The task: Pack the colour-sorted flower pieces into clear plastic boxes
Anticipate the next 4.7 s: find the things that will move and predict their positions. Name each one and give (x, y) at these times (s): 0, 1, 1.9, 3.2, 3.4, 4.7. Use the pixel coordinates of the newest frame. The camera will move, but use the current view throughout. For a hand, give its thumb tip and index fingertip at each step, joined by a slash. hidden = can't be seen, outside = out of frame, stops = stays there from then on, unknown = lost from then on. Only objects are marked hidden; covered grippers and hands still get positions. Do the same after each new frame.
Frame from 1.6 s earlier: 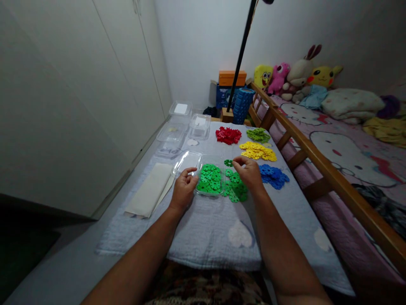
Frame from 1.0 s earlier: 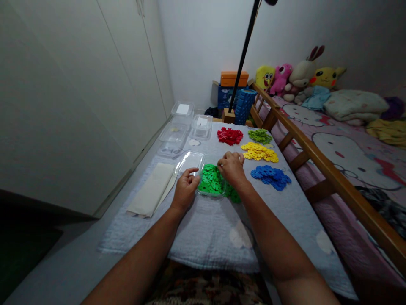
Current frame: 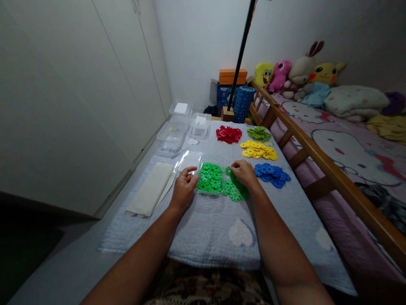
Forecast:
green flower piece: (229, 170) (208, 172) hidden hidden hidden hidden
right hand: (232, 168)/(231, 169) (211, 171)/(208, 173) (236, 175)/(235, 172) (235, 180)/(235, 175) (235, 176)/(237, 176) (237, 163)/(235, 163)

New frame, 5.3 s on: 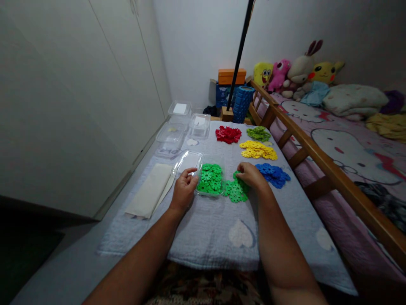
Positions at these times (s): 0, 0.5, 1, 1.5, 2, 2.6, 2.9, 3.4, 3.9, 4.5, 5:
green flower piece: (237, 175) (221, 161) (212, 168) hidden hidden hidden hidden hidden hidden hidden hidden
green flower piece: hidden hidden hidden (228, 185) (227, 184) (231, 164) (212, 172) hidden hidden hidden hidden
green flower piece: hidden hidden hidden hidden hidden hidden hidden hidden (226, 192) (232, 175) (213, 183)
right hand: (238, 175)/(237, 173) (226, 162)/(225, 164) (213, 165)/(212, 168) (233, 166)/(230, 165) (228, 184)/(228, 183) (234, 163)/(234, 166) (215, 172)/(213, 173) (219, 170)/(214, 168) (226, 191)/(225, 185) (234, 173)/(235, 174) (216, 184)/(214, 185)

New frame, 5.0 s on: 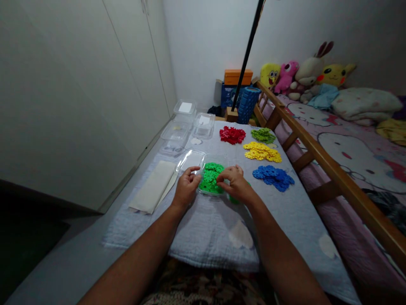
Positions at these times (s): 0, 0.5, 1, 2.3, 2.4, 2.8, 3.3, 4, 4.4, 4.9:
green flower piece: hidden hidden hidden (235, 175) (236, 170) (210, 172) hidden hidden hidden hidden
right hand: (218, 184)/(216, 185) (239, 170)/(236, 168) (244, 185)/(242, 184) (237, 174)/(241, 175) (237, 169)/(241, 170) (214, 174)/(213, 175) (221, 170)/(219, 169) (240, 192)/(237, 177) (237, 182)/(233, 171) (232, 183)/(228, 180)

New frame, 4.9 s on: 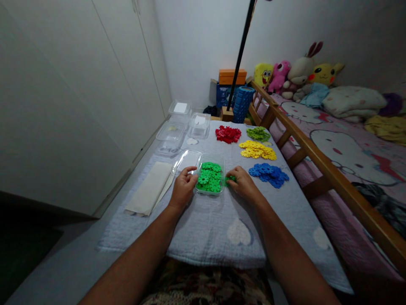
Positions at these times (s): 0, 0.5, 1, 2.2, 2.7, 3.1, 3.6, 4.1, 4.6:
green flower piece: (231, 179) (216, 168) (205, 168) hidden hidden hidden hidden hidden hidden
green flower piece: hidden hidden hidden (236, 171) (226, 162) (216, 168) hidden hidden hidden
green flower piece: hidden hidden hidden hidden hidden hidden (229, 179) (230, 178) (217, 163)
right hand: (228, 181)/(225, 179) (219, 167)/(218, 166) (210, 167)/(208, 167) (239, 172)/(237, 171) (230, 162)/(229, 163) (219, 165)/(217, 166) (231, 173)/(230, 168) (233, 177)/(233, 177) (222, 162)/(220, 165)

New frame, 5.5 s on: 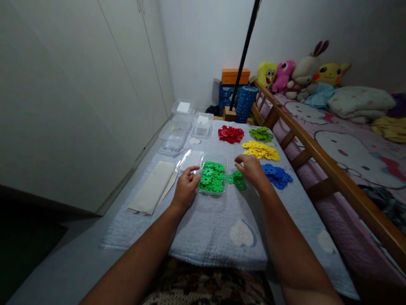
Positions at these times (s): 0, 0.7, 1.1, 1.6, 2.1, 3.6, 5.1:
green flower piece: (237, 175) (240, 172) (214, 179) (211, 181) hidden hidden hidden
green flower piece: hidden hidden hidden hidden (231, 179) (220, 169) hidden
right hand: (236, 165)/(233, 163) (242, 172)/(242, 173) (219, 180)/(217, 182) (215, 180)/(212, 181) (236, 179)/(234, 174) (227, 170)/(223, 170) (216, 173)/(214, 172)

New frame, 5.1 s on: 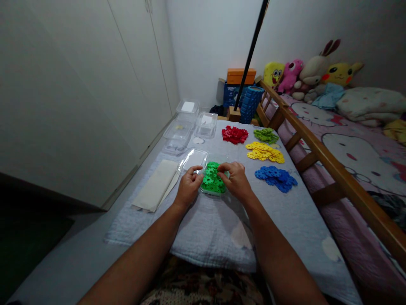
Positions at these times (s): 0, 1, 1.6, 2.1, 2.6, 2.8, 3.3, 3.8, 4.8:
clear plastic box of green pieces: (214, 178) (214, 178) (214, 178) (214, 178) (217, 179) (218, 179) (218, 179) (224, 176) (225, 175)
green flower piece: (244, 188) (244, 188) (242, 184) (222, 174) hidden hidden hidden hidden hidden
left hand: (205, 174)/(204, 169) (204, 174)/(203, 170) (205, 174)/(203, 168) (206, 175)/(206, 169) (203, 173)/(205, 169) (202, 174)/(203, 170) (187, 163)/(188, 156) (185, 162)/(186, 155) (194, 159)/(192, 147)
right hand: (219, 174)/(216, 173) (243, 176)/(242, 174) (241, 182)/(244, 182) (226, 172)/(226, 173) (227, 172)/(226, 171) (230, 169)/(229, 167) (231, 171)/(233, 165) (237, 168)/(239, 164) (242, 165)/(243, 163)

